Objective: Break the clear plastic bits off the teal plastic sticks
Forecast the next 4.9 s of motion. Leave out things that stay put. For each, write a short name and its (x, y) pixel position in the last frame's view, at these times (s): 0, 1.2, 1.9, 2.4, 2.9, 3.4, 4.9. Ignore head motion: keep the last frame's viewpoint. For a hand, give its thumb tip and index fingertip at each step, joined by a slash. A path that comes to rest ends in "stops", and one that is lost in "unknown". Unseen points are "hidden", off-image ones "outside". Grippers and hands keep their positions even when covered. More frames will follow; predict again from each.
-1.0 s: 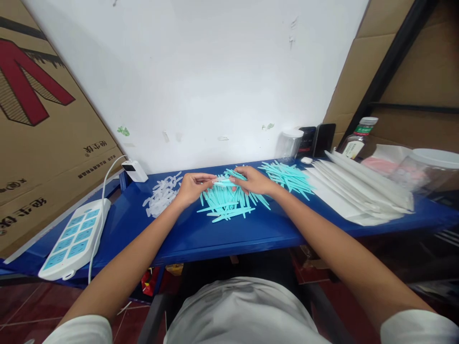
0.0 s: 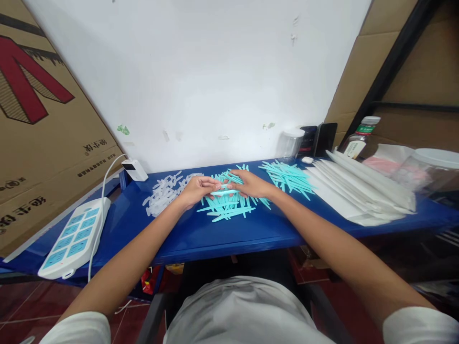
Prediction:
small bunch of teal plastic sticks: (227, 191) (226, 182) (279, 166) hidden hidden hidden hidden
small bunch of teal plastic sticks: hidden hidden hidden hidden hidden (246, 170) (237, 171)
handful of clear plastic bits: hidden hidden hidden hidden hidden (187, 171) (206, 178)
left hand: (222, 186)/(221, 185) (213, 172)/(210, 181) (189, 181)/(190, 180) (197, 183)/(190, 170) (196, 179)/(192, 179) (192, 167)/(194, 174) (214, 177)/(216, 179)
right hand: (225, 186)/(228, 182) (230, 189)/(241, 194) (277, 165)/(287, 165) (252, 169)/(255, 171) (251, 168)/(253, 172) (244, 169)/(250, 174) (233, 173)/(238, 179)

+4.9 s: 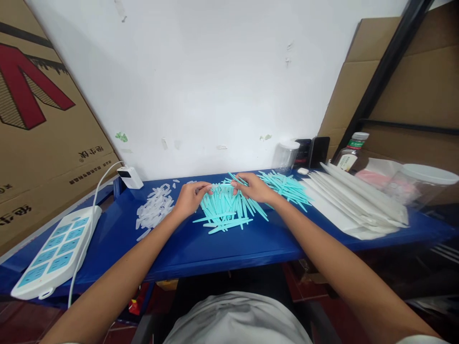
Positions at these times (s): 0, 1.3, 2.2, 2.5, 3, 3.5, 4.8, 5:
small bunch of teal plastic sticks: (235, 181) (229, 186) (238, 184) (237, 184) (236, 184) (232, 185) (227, 187) (227, 188)
handful of clear plastic bits: (204, 187) (209, 190) (177, 193) (169, 188) (192, 184) (207, 186) stops
left hand: (213, 186)/(214, 189) (219, 187)/(221, 188) (175, 179)/(179, 183) (171, 183)/(173, 178) (196, 175)/(196, 185) (213, 187)/(212, 190) (219, 189)/(214, 191) (217, 188)/(213, 190)
right hand: (231, 183)/(237, 190) (226, 188)/(229, 188) (236, 185)/(238, 189) (236, 186)/(239, 191) (233, 185)/(235, 189) (232, 186)/(236, 189) (226, 190)/(228, 194) (226, 191)/(228, 196)

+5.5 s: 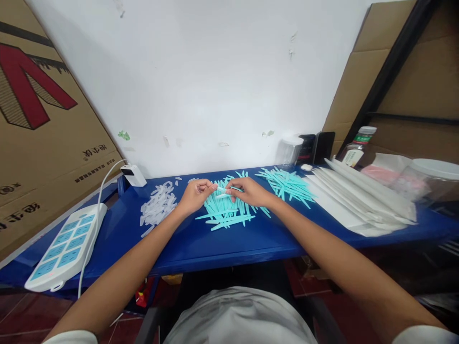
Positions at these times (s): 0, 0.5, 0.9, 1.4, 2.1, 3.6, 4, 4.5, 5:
small bunch of teal plastic sticks: (228, 188) (230, 185) (239, 175) (244, 173) (274, 173) hidden hidden hidden hidden
teal plastic stick: hidden hidden hidden hidden hidden (252, 170) (230, 183) (227, 189) (265, 173)
handful of clear plastic bits: (208, 186) (201, 187) (199, 188) (199, 189) (202, 192) (202, 187) (206, 188) (210, 190) (198, 194)
left hand: (218, 186)/(212, 194) (206, 178)/(210, 184) (207, 184)/(210, 181) (206, 179)/(208, 184) (210, 186)/(214, 184) (213, 183)/(215, 184) (216, 185)/(216, 187) (223, 191)/(222, 191) (204, 189)/(211, 182)
right hand: (226, 192)/(228, 197) (229, 190)/(230, 188) (244, 182)/(240, 180) (247, 174)/(247, 179) (277, 173)/(275, 168) (247, 168)/(248, 171) (230, 187)/(228, 187) (226, 192)/(226, 190) (266, 177)/(270, 177)

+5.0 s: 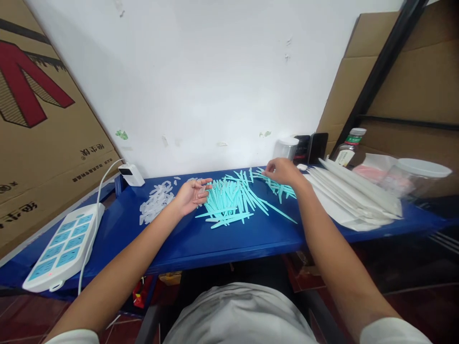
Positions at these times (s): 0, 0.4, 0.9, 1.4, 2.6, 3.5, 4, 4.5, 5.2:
teal plastic stick: hidden hidden hidden (243, 175) (229, 193) (254, 173) hidden hidden hidden
handful of clear plastic bits: (199, 192) (200, 193) (203, 190) (206, 191) (215, 199) hidden hidden hidden hidden
left hand: (204, 188)/(212, 181) (205, 187)/(207, 185) (209, 176)/(215, 187) (215, 188)/(218, 184) (225, 199)/(208, 205) (212, 182)/(214, 184) (213, 182)/(215, 186) (215, 186)/(217, 189) (215, 187)/(217, 190)
right hand: (265, 176)/(268, 176) (265, 204)/(269, 202) (249, 171)/(251, 173) (243, 175)/(245, 178) (232, 196)/(230, 189) (252, 172)/(258, 176) (269, 176)/(271, 173) (267, 174)/(280, 169) (271, 177)/(278, 178)

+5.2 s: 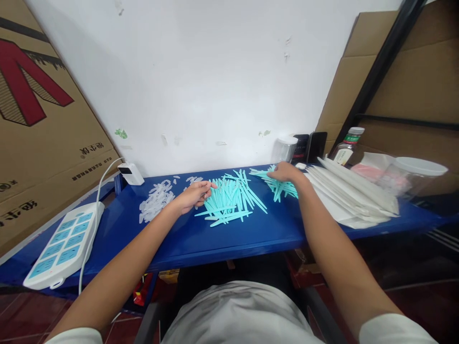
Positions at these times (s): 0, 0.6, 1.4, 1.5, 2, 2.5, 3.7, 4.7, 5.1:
right hand: (269, 176)/(276, 177) (277, 171)/(283, 173) (277, 188)/(282, 186) (280, 187)/(283, 182) (291, 179)/(285, 169) (273, 190)/(282, 171) (271, 170)/(286, 169) (245, 178)/(248, 181) (244, 170)/(244, 178)

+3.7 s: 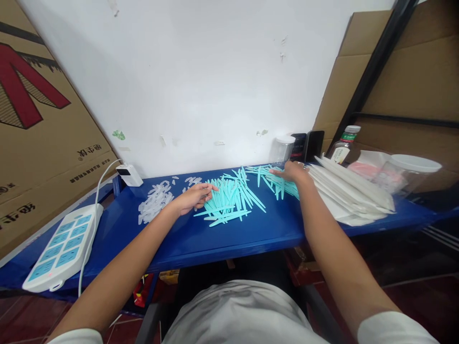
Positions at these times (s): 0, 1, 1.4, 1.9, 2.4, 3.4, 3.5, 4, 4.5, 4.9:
small bunch of teal plastic sticks: hidden (236, 175) (234, 167) (227, 172) (225, 175) (224, 179) (223, 178) (225, 176) (221, 185) (222, 186)
left hand: (215, 189)/(217, 191) (214, 184)/(213, 193) (212, 182)/(213, 187) (206, 177)/(206, 180) (200, 173)/(196, 180) (212, 184)/(210, 182) (210, 182)/(208, 181) (189, 187)/(189, 171) (194, 176)/(189, 172) (187, 185)/(184, 177)
right hand: (269, 169)/(284, 167) (243, 178)/(246, 181) (242, 170)/(242, 177) (238, 172)/(235, 180) (237, 175)/(235, 182) (235, 179)/(232, 185) (234, 178)/(231, 184) (237, 175)/(234, 182) (233, 183)/(231, 190) (234, 184)/(231, 190)

